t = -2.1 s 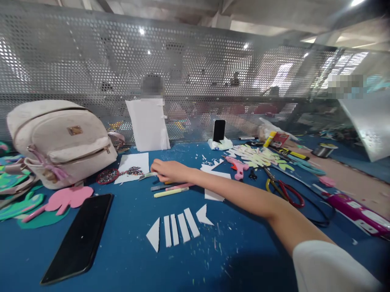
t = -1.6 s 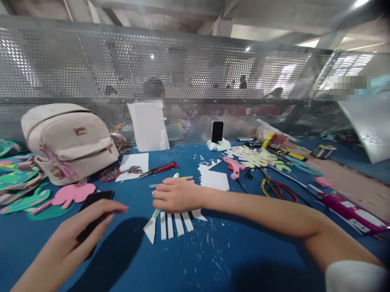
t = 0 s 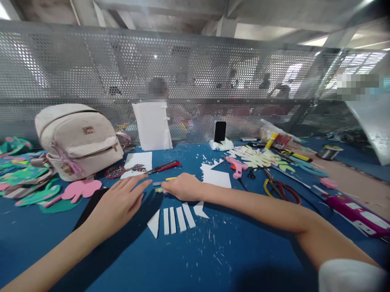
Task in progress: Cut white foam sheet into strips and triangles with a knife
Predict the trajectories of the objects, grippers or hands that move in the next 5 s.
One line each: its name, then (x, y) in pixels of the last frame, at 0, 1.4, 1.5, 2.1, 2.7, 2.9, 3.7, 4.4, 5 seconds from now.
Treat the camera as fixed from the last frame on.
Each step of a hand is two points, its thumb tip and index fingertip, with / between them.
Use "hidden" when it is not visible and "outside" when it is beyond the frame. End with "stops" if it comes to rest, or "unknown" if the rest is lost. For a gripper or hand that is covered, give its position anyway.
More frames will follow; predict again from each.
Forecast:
white marker with green end: hidden hidden hidden hidden hidden (172, 183) (212, 205) (207, 205) (196, 212)
light green marker cap: (159, 191) (158, 190) (158, 190) (161, 195) (164, 200) stops
white foam strip: (181, 219) (181, 219) (181, 219) (181, 219) (181, 219) (181, 219) (181, 219) (181, 219) (171, 222)
white foam strip: (189, 216) (189, 216) (189, 216) (189, 216) (189, 216) (189, 216) (189, 216) (189, 216) (176, 218)
notched white foam tail piece: (199, 210) (199, 210) (199, 210) (199, 210) (199, 210) (199, 210) (200, 211) (197, 211) (186, 215)
left hand: (142, 193)/(151, 183) (151, 139)/(154, 143) (159, 157)/(161, 159) (157, 215)/(168, 213) (159, 227)/(162, 225) (157, 226)/(162, 224) (153, 238)/(155, 211) (154, 240)/(161, 218) (148, 235)/(154, 219)
right hand: (164, 193)/(165, 189) (162, 191)/(162, 189) (160, 192)/(162, 190) (166, 196)/(167, 196) (160, 202)/(163, 190) (177, 189)/(161, 175) (206, 217)/(200, 203) (203, 222)/(197, 206) (190, 227)/(186, 211)

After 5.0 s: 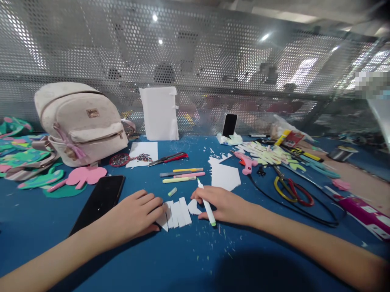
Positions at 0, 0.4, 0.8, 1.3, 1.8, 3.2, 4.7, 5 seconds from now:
white marker with green end: (207, 206) (208, 212) (219, 219) (220, 190) (217, 191) hidden (230, 217) (230, 212)
white foam triangle: (163, 221) (162, 215) (161, 208) (161, 215) (160, 219) stops
white foam strip: (169, 215) (168, 210) (168, 205) (168, 208) (168, 217) stops
white foam strip: (174, 214) (173, 210) (172, 206) (172, 207) (173, 216) stops
white foam strip: (180, 214) (176, 205) (177, 205) (177, 206) (178, 217) stops
white foam strip: (185, 211) (184, 211) (184, 204) (184, 203) (185, 214) stops
left hand: (156, 225)/(163, 211) (177, 235)/(180, 219) (197, 250)/(198, 220) (190, 242)/(196, 219) (191, 232)/(190, 239) (137, 230)/(133, 239) (219, 205)/(230, 192) (214, 198)/(225, 192)
right hand: (201, 221)/(197, 205) (200, 224)/(198, 206) (204, 225)/(199, 210) (205, 181)/(201, 199) (204, 184)/(199, 196) unknown

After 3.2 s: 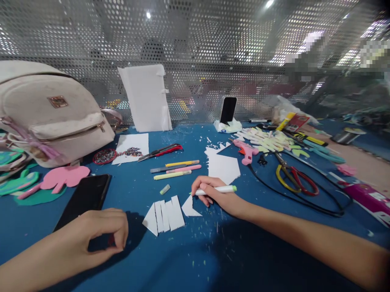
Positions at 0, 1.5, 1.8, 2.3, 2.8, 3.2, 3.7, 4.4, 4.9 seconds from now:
white marker with green end: hidden (229, 218) (229, 214) (229, 207) (228, 208) (229, 211) (229, 209) (228, 208) (227, 221)
left hand: (120, 241)/(114, 253) (216, 209)/(229, 191) (209, 201)/(222, 191) (209, 187)/(216, 191) (207, 184)/(221, 190) (214, 186)/(217, 191) (211, 186)/(219, 190) (209, 185)/(216, 188) (205, 196)/(214, 193)

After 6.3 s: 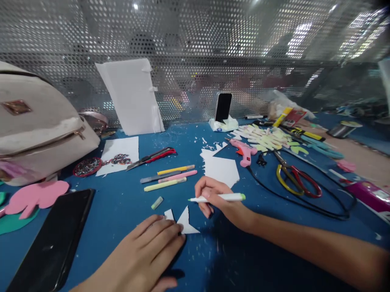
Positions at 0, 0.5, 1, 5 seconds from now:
white marker with green end: (218, 198) (216, 180) (211, 183) (213, 217)
left hand: (180, 286)/(187, 240) (175, 272)/(186, 241) outside/(223, 275) unknown
right hand: (199, 191)/(197, 197) (207, 176)/(201, 184) (201, 173)/(202, 177) (193, 225)/(189, 220)

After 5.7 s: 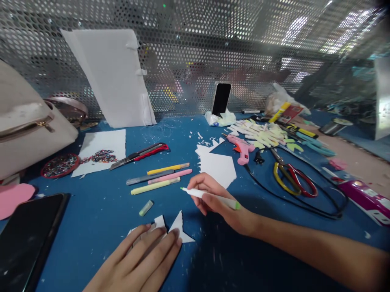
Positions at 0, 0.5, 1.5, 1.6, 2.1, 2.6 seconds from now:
white marker with green end: (211, 198) (213, 213) (207, 213) (208, 214) (206, 212) (207, 210)
left hand: (171, 285)/(182, 244) outside/(182, 242) outside/(183, 244) outside/(183, 244) outside/(183, 243) outside/(183, 243)
right hand: (203, 193)/(190, 193) (193, 208)/(199, 219) (189, 212)/(194, 218) (189, 212)/(195, 220) (189, 209)/(194, 217) (190, 210)/(193, 217)

